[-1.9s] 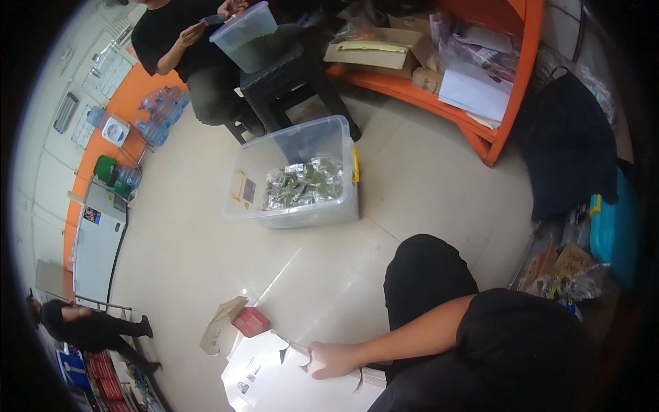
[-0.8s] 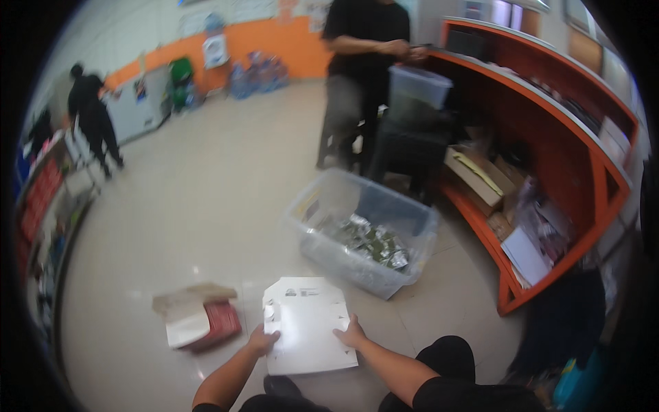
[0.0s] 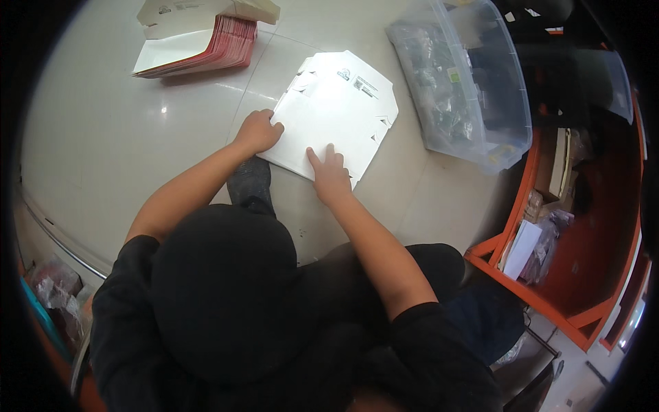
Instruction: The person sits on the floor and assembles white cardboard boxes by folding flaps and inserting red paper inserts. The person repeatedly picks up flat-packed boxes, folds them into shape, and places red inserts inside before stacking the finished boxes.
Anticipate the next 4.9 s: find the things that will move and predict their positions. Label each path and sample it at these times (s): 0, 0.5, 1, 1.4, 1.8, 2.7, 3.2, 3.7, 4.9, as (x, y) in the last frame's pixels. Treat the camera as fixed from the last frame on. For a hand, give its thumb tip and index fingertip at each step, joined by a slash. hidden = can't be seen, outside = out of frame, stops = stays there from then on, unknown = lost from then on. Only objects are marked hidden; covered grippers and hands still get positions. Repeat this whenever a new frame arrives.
stack of flat white box blanks: (332, 118) (332, 120) (338, 123) (338, 123) (338, 126) (349, 120) stops
red and white cardboard box: hidden hidden hidden hidden hidden (335, 104) (341, 99) (320, 99) (306, 105)
left hand: (277, 125)/(268, 116) (281, 121)/(274, 120) (277, 167)/(300, 140) (280, 160)/(298, 144) (281, 159)/(290, 147) (302, 142)/(301, 136) (316, 108)/(265, 74) (265, 102)/(270, 98) (285, 107)/(290, 96)
right hand: (321, 179)/(310, 150) (326, 180)/(324, 147) (324, 171)/(326, 153) (325, 170)/(328, 152) (323, 174)/(324, 155) (324, 153)/(329, 150) (313, 135)/(315, 129) (385, 104)/(410, 97) (319, 121)/(331, 104)

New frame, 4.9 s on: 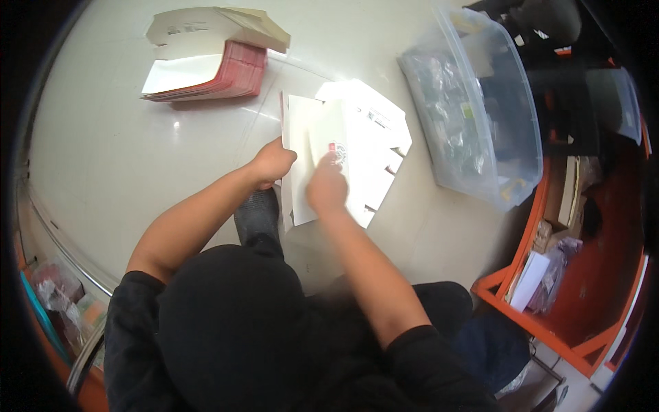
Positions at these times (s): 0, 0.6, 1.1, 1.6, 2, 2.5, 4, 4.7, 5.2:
stack of flat white box blanks: (366, 149) (366, 149) (347, 144) (349, 147) (350, 149) (355, 134) (346, 157) stops
red and white cardboard box: (314, 154) (315, 146) (333, 156) (343, 150) (342, 156) (367, 133) (423, 127) (340, 138) hidden
left hand: (292, 158)/(298, 143) (301, 158)/(301, 150) (292, 157)/(284, 153) (308, 160)/(304, 151) (306, 164)/(299, 151) (315, 148)/(301, 144) (374, 191)/(374, 180) (294, 173)/(283, 167) unknown
right hand: (327, 172)/(341, 153) (346, 180)/(344, 183) (365, 191)/(372, 190) (365, 177)/(369, 178) (365, 194)/(380, 197) (393, 187)/(390, 190) (417, 205)/(419, 202) (379, 171)/(384, 169) (537, 409)/outside

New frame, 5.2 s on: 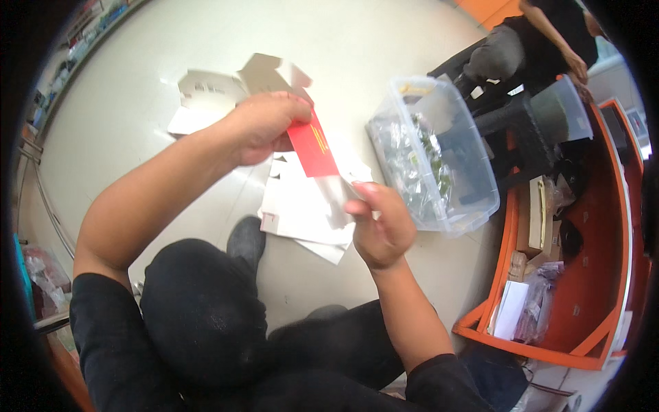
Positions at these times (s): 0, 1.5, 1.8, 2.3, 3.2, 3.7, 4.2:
red and white cardboard box: (304, 134) (452, 143) (408, 184) (407, 183) (388, 124) (308, 107) (217, 91)
left hand: (321, 104)/(319, 107) (434, 127)/(436, 118) (396, 153)/(409, 136) (395, 166)/(425, 132) (378, 160)/(402, 150) (328, 167)/(330, 159) (238, 100)/(229, 99)
right hand: (357, 200)/(364, 187) (483, 122)/(476, 108) (446, 146)/(436, 133) (413, 182)/(416, 165) (414, 164)/(411, 149) (351, 150)/(359, 131) (334, 202)/(353, 197)

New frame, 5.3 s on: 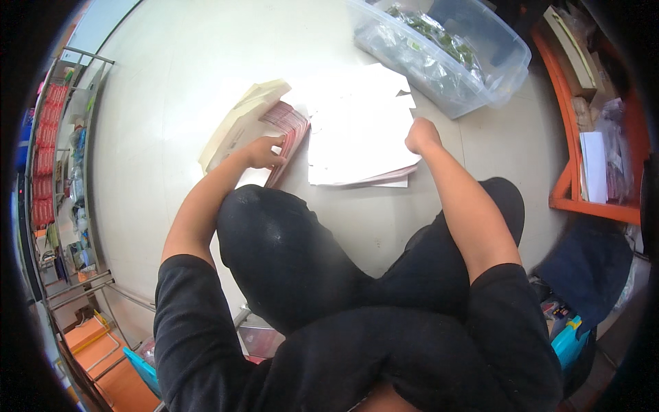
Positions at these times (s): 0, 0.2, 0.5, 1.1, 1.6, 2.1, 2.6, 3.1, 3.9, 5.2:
nested stack of folded red and white boxes: (257, 139) (253, 134) (235, 121) stops
red and white cardboard box: (360, 126) (361, 120) (342, 82) (374, 127) (351, 140) (340, 95) (337, 107) (338, 107) (331, 70) (246, 84)
left hand: (288, 158)/(287, 141) (276, 157)/(266, 143) (329, 57)/(323, 79) (358, 109)/(369, 96) (353, 100)/(362, 98) (342, 83)/(352, 93) (348, 84)/(359, 92) (351, 81)/(361, 88) (323, 46)/(332, 52) (312, 64)/(329, 61)
right hand: (414, 135)/(414, 134) (413, 119)/(410, 118) (369, 96)/(365, 91) (382, 71)/(374, 58) (373, 78)/(364, 72) (366, 90)/(368, 70) (368, 94)/(361, 74) (363, 102)/(360, 80) (372, 120)/(359, 75) (329, 77)/(336, 41)

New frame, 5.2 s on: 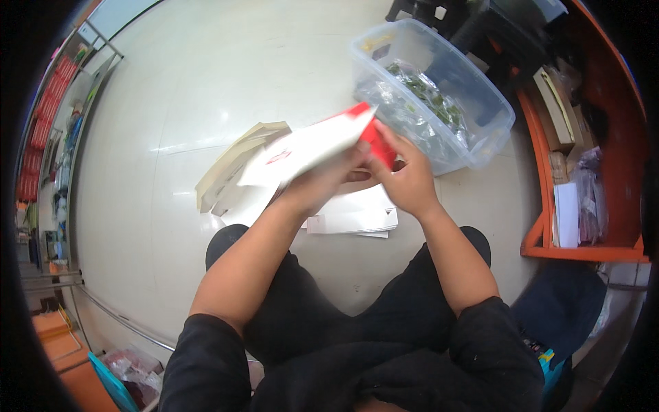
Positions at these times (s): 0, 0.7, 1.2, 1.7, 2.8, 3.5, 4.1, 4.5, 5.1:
red and white cardboard box: (324, 149) (233, 201) (236, 197) (235, 203) (246, 184) hidden hidden hidden hidden
red and white cardboard box: hidden (349, 184) (345, 182) (343, 184) (380, 175) (342, 98) (310, 124) (248, 150) (219, 149)
left hand: (371, 145)/(373, 137) (268, 199)/(266, 195) (272, 209)/(269, 205) (274, 192)/(267, 190) (321, 153)/(286, 153) (404, 164)/(407, 146) (299, 123)/(327, 110) (283, 187)/(314, 175) (257, 184)/(297, 175)
right hand: (373, 151)/(381, 121) (370, 199)/(384, 193) (385, 191)/(392, 185) (383, 199)/(387, 196) (424, 173)/(428, 162) (437, 184)/(424, 164) (351, 216)/(343, 186) (305, 234)/(309, 197) (278, 252)/(290, 181)

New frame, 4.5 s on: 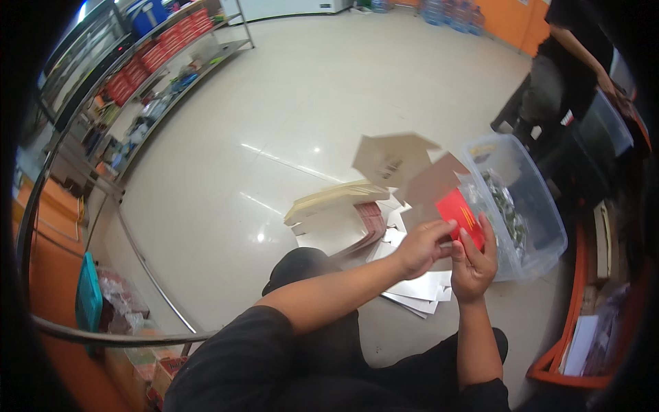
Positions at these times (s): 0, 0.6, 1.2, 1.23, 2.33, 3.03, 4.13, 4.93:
red and white cardboard box: (432, 196) (421, 188) (460, 212) (466, 208) (482, 257) (488, 238) (396, 261) (349, 200)
left hand: (447, 220)/(459, 221) (442, 213)/(455, 217) (478, 213)/(476, 209) (476, 218)/(475, 213) (480, 280)/(490, 242) (479, 254)/(488, 239) (443, 254)/(438, 251) (381, 199)/(376, 198)

